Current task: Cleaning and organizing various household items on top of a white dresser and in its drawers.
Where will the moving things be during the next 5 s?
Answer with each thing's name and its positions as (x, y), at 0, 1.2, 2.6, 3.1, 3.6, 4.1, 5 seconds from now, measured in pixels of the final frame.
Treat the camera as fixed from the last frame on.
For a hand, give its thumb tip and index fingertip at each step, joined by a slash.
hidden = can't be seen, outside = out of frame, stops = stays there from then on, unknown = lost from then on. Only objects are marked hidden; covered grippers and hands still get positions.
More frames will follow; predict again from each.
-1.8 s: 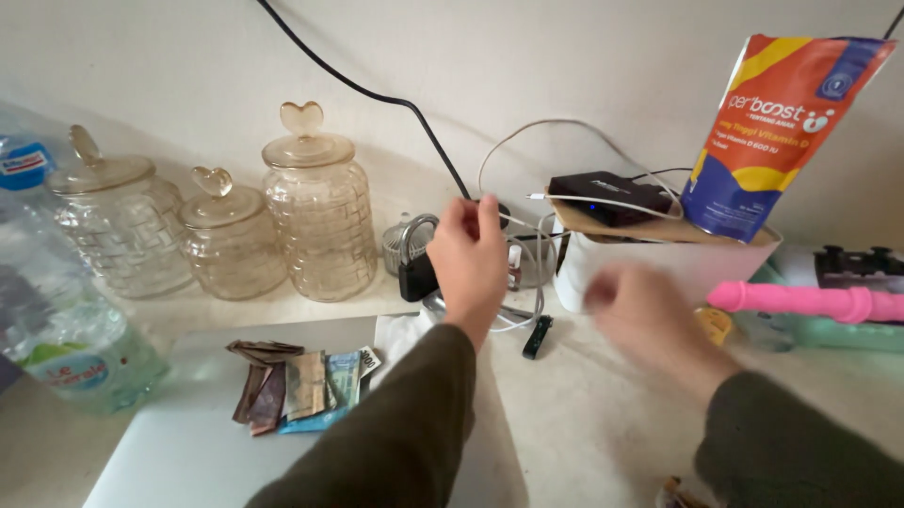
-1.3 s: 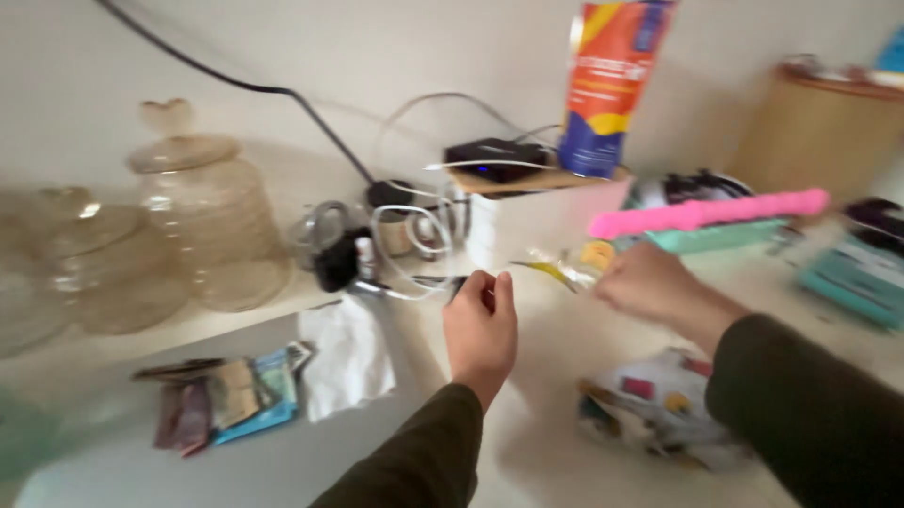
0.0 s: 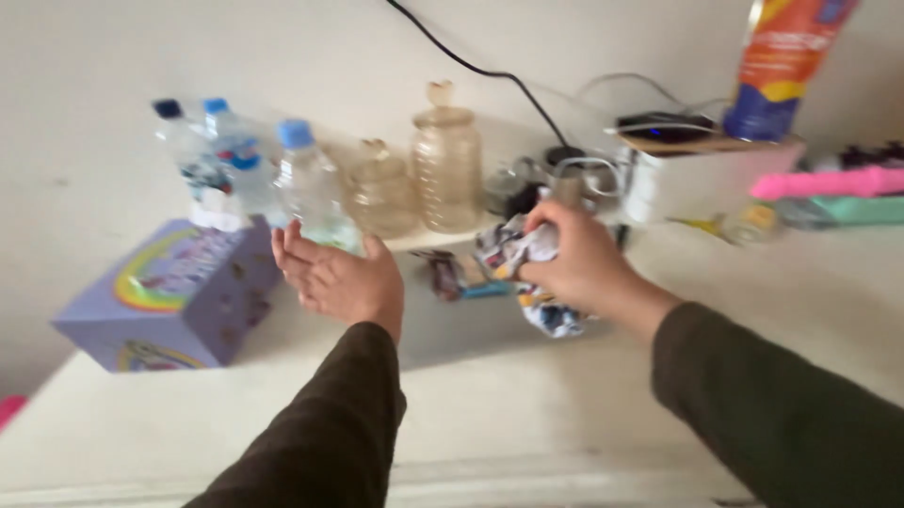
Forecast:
patterned cleaning cloth: (530, 271) (778, 312) (765, 351) (659, 309) (548, 298) (586, 305) (732, 344)
large clear water bottle with green label and blue cap: (314, 198) (620, 264) (639, 243) (522, 218) (312, 204) (306, 213) (310, 239)
left hand: (372, 239)/(293, 225) (659, 266)/(607, 211) (693, 256)/(611, 214) (580, 243)/(516, 218) (354, 227)/(294, 210) (362, 239)/(278, 236) (634, 322)/(629, 316)
right hand: (524, 269)/(535, 232) (771, 298)/(802, 271) (773, 349)/(797, 298) (665, 308)/(678, 260) (539, 294)/(537, 252) (580, 301)/(586, 259) (703, 369)/(729, 342)

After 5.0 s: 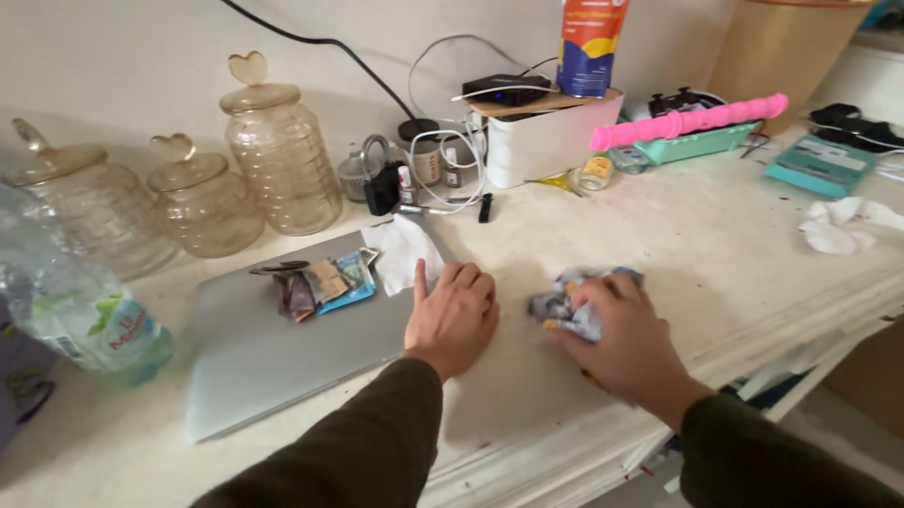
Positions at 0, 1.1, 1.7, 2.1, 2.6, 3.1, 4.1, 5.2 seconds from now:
patterned cleaning cloth: (582, 303) (542, 282) (737, 258) (554, 277) (429, 367) (466, 340) (581, 441) (726, 386)
left hand: (493, 305)/(487, 299) (465, 300)/(451, 259) (479, 298)/(470, 269) (430, 289)/(417, 272) (296, 344)/(297, 341) (212, 392)/(229, 389) (358, 491)/(340, 444) (463, 430)/(462, 388)
right hand: (560, 339)/(578, 307) (539, 314)/(530, 284) (730, 281)/(728, 264) (557, 309)/(543, 279) (449, 411)/(412, 378) (460, 375)/(453, 342) (566, 456)/(586, 419) (752, 425)/(736, 395)

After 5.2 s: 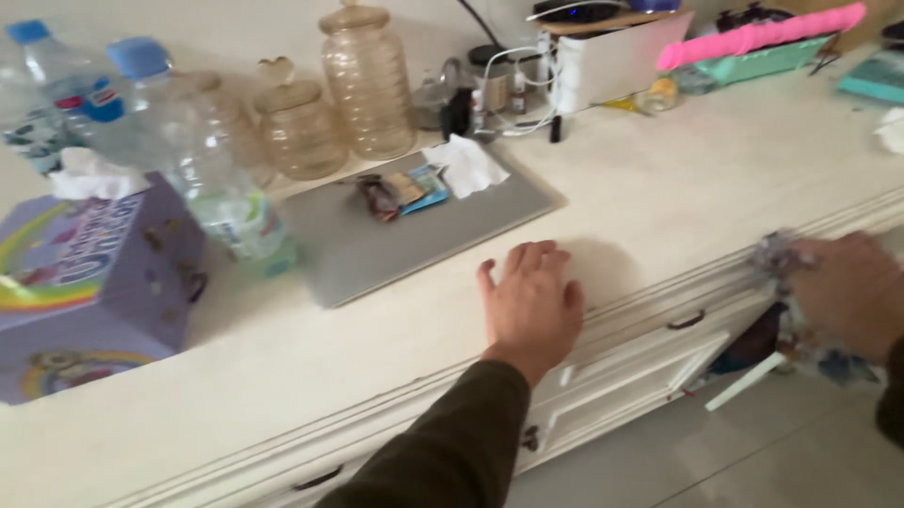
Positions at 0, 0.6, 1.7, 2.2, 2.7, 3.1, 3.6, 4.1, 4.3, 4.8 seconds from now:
patterned cleaning cloth: (791, 275) (760, 205) (782, 196) (787, 202) (773, 211) (776, 207) (751, 199) (786, 214) (796, 203) (705, 115)
left hand: (569, 289)/(564, 258) (694, 216)/(686, 192) (693, 200)/(680, 178) (695, 202)/(681, 181) (693, 200)/(678, 180) (694, 200)/(682, 178) (685, 181)/(668, 162) (670, 133)/(667, 136) (668, 128)/(665, 133) (671, 112)/(666, 93)
right hand: (816, 306)/(801, 283) (775, 228)/(733, 209) (787, 203)/(763, 196) (797, 219)/(772, 208) (780, 217)/(756, 212) (787, 219)/(758, 210) (756, 198)/(739, 185) (694, 219)/(685, 199) (699, 195)/(694, 180) (716, 118)/(711, 105)

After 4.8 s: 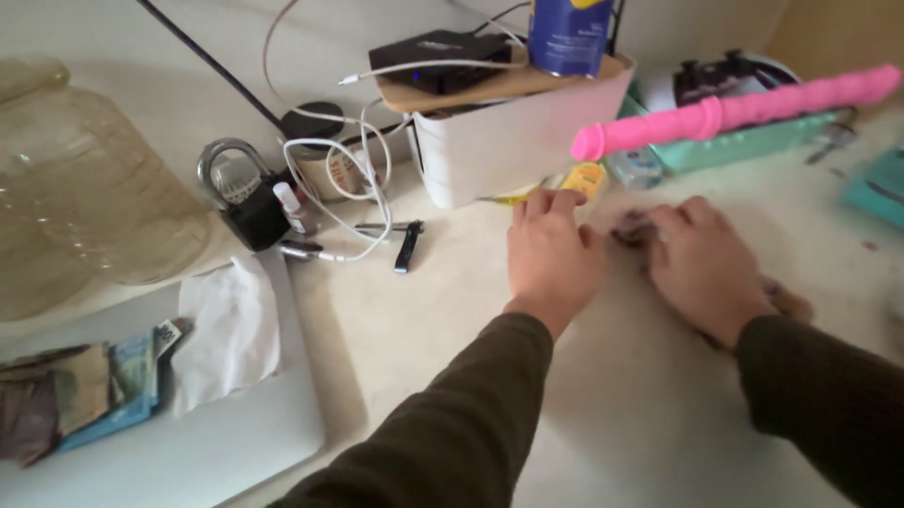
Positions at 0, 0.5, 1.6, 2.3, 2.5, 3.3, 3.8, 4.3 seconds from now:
patterned cleaning cloth: (643, 233) (797, 228) (653, 351) outside outside outside outside outside
small clear bottle with blue cap and label: (634, 168) (634, 168) (593, 297) outside outside outside outside outside
small bottle with yellow label and green cap: (582, 183) (591, 187) (566, 259) outside outside outside outside outside
left hand: (585, 233)/(581, 199) (605, 215)/(562, 179) (631, 287)/(533, 261) outside outside outside outside outside
right hand: (658, 242)/(654, 219) (650, 213)/(650, 165) (640, 396)/(627, 326) outside outside outside outside outside

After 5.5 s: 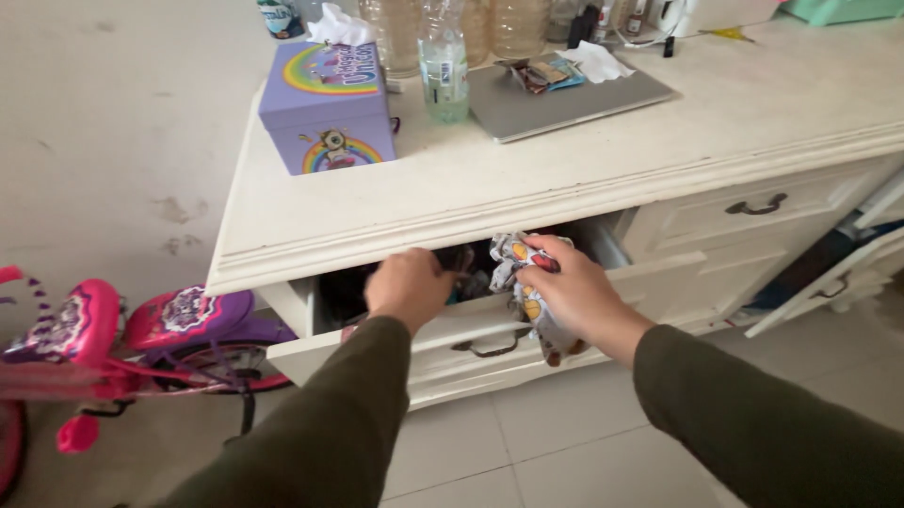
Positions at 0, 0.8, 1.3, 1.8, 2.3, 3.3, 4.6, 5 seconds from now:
patterned cleaning cloth: (528, 282) (495, 287) (577, 254) (484, 278) (588, 272) (658, 252) (263, 288) (268, 312)
white dresser drawer with dark handle: (487, 339) (487, 339) (487, 339) (472, 336) (484, 341) (463, 331) (415, 352) (449, 338)
pink patterned strap: (347, 336) (251, 249) (363, 305) (386, 295) stops
left hand: (455, 278)/(437, 278) (331, 273)/(324, 259) (501, 255)/(498, 255) (374, 297)/(366, 311) (391, 296)/(384, 315) (361, 295)/(326, 284) (187, 328)/(246, 316) (168, 356)/(226, 337)
right hand: (522, 274)/(528, 242) (489, 276)/(496, 244) (576, 235)/(591, 208) (459, 315)/(469, 279) (589, 289)/(586, 266) (649, 252)/(649, 252) (254, 333)/(249, 308) (272, 342)/(272, 324)

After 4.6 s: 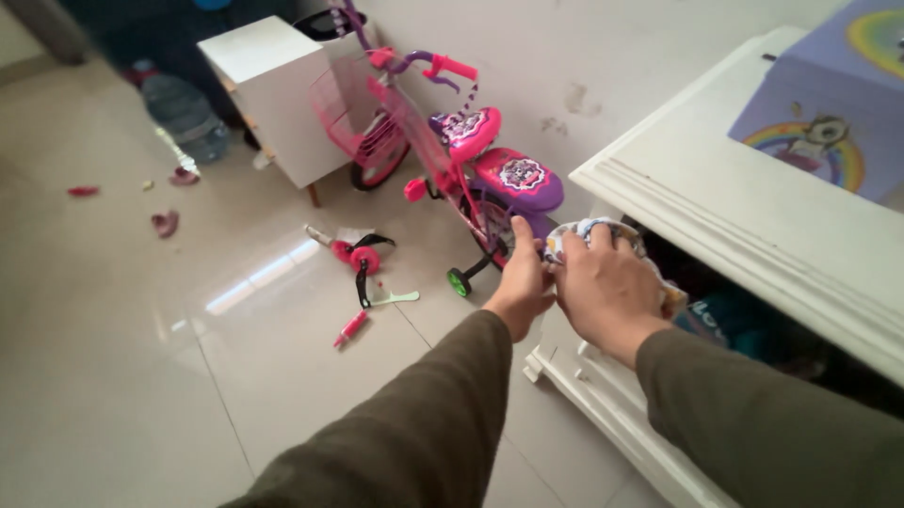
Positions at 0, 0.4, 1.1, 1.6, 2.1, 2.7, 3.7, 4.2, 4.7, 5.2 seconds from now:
patterned cleaning cloth: (593, 247) (580, 269) (573, 173) (649, 210) (874, 348) outside outside outside outside outside
white dresser drawer with dark handle: (643, 416) (689, 447) (686, 441) (776, 430) stops
left hand: (517, 222)/(549, 245) (493, 231)/(525, 246) (517, 209)/(542, 236) (609, 214)/(570, 196) (817, 287)/(790, 234) outside (868, 501)/outside (902, 465)/outside outside outside
right hand: (554, 273)/(568, 250) (562, 294)/(572, 279) (560, 209)/(564, 182) (635, 250)/(629, 226) (863, 415)/(836, 366) outside outside outside outside outside

